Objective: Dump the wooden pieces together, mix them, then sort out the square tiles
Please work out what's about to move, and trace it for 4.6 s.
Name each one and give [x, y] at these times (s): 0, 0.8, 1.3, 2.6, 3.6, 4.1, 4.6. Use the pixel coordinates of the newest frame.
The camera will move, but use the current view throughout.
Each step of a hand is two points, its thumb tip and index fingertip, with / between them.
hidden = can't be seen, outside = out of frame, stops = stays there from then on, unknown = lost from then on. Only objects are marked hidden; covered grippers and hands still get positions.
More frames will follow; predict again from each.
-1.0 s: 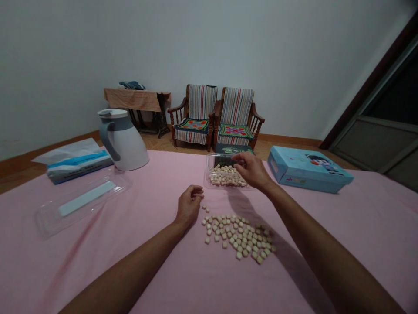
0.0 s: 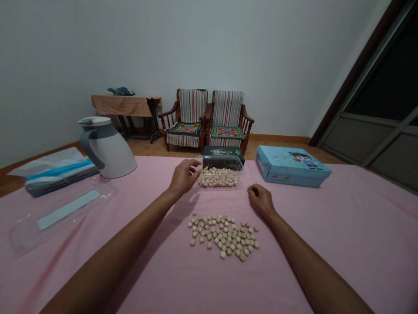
left hand: [199, 170]/[201, 166] [203, 171]/[205, 166] [199, 222]/[205, 221] [204, 224]/[207, 222] [208, 222]/[213, 220] [208, 190]/[213, 188] [214, 210]/[217, 209]

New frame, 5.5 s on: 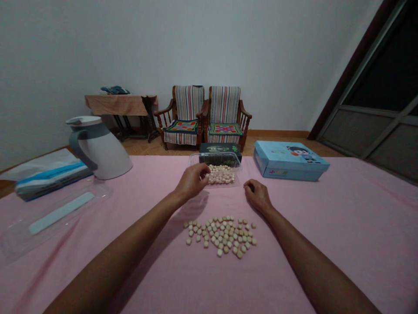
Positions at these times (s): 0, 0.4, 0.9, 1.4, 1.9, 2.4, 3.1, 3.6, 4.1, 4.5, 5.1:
left hand: [206, 179]/[210, 177] [213, 207]/[216, 206] [211, 197]/[214, 197] [219, 217]/[222, 215] [217, 218]/[222, 217] [221, 210]/[225, 208] [206, 166]/[207, 162] [223, 218]/[230, 217] [203, 178]/[206, 175] [191, 215]/[195, 216] [190, 216]/[196, 215]
right hand: [248, 188]/[245, 188] [248, 188]/[245, 188] [248, 188]/[245, 188] [248, 188]/[245, 188] [248, 188]/[245, 188] [248, 187]/[245, 188] [248, 188]/[245, 188] [248, 187]/[245, 188] [248, 188]/[245, 188] [240, 195]/[238, 197] [236, 214]/[230, 215]

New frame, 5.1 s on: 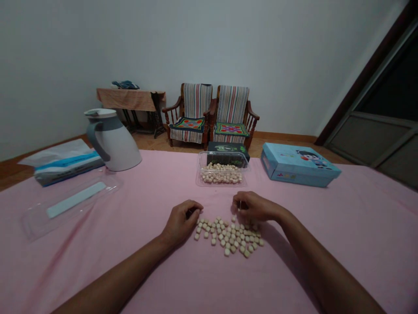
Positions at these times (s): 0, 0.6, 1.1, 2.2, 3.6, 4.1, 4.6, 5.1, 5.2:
pile of small wooden pieces: [230, 236] [230, 236] [230, 236] [230, 236] [230, 236] [230, 238] [222, 211] stops
left hand: [199, 211]/[203, 211] [198, 212]/[203, 213] [198, 213]/[203, 213] [198, 213]/[203, 213] [205, 217]/[207, 215] [227, 269]/[226, 219] [223, 220]/[224, 200] [206, 211]/[208, 196] [206, 212]/[209, 197]
right hand: [244, 213]/[237, 213] [239, 207]/[235, 207] [239, 186]/[233, 186] [245, 188]/[243, 184] [240, 191]/[239, 190] [239, 265]/[233, 220] [225, 221]/[220, 200] [233, 199]/[228, 198] [228, 200]/[223, 198]

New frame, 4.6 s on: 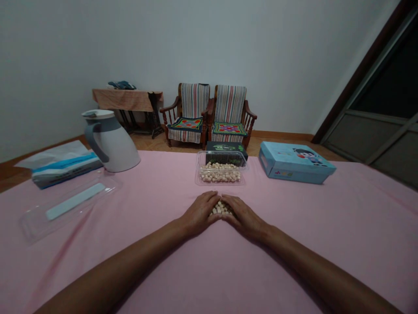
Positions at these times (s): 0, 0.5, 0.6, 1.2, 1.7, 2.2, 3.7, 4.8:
left hand: [223, 218]/[223, 198] [206, 210]/[208, 195] [206, 211]/[208, 196] stops
right hand: [224, 219]/[220, 199] [232, 197]/[227, 197] [227, 198]/[222, 197] [233, 178]/[230, 177] [231, 191]/[226, 192] [227, 202]/[220, 203] [238, 180]/[233, 180] [236, 201]/[231, 202]

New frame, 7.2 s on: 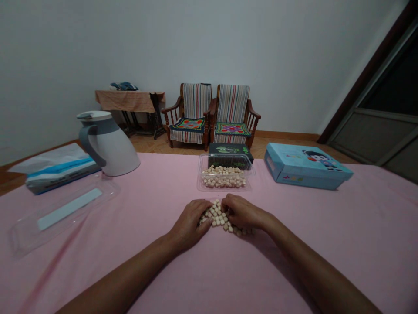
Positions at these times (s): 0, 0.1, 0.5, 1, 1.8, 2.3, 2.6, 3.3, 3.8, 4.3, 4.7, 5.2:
small pale wooden piece: hidden hidden hidden hidden hidden hidden hidden hidden hidden [218, 211] [229, 193] hidden
left hand: [211, 220]/[214, 207] [211, 221]/[214, 206] [211, 220]/[214, 206] [211, 221]/[215, 207] [198, 210]/[203, 201] [196, 209]/[201, 199] [196, 209]/[201, 199] [197, 209]/[202, 200] stops
right hand: [231, 217]/[224, 215] [231, 216]/[225, 215] [249, 174]/[246, 164] [220, 209]/[212, 204] [237, 189]/[230, 187] [226, 210]/[219, 208] [242, 179]/[237, 171] [227, 208]/[222, 208] [244, 173]/[242, 167] [224, 214]/[216, 211] [232, 196]/[229, 195] [224, 201]/[218, 201]

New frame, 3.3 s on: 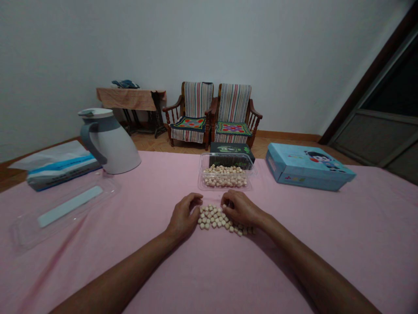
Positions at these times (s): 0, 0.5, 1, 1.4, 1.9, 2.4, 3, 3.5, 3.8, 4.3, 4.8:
small pale wooden piece: hidden hidden [219, 210] [230, 192] hidden hidden hidden hidden hidden hidden hidden
right hand: [228, 207]/[223, 208] [245, 172]/[244, 167] [225, 213]/[217, 210] [233, 195]/[230, 195] [225, 201]/[219, 200] [227, 198]/[223, 197] [217, 209]/[207, 204] [227, 197]/[221, 198] [239, 179]/[232, 172] [219, 211]/[212, 211] [238, 180]/[235, 172]

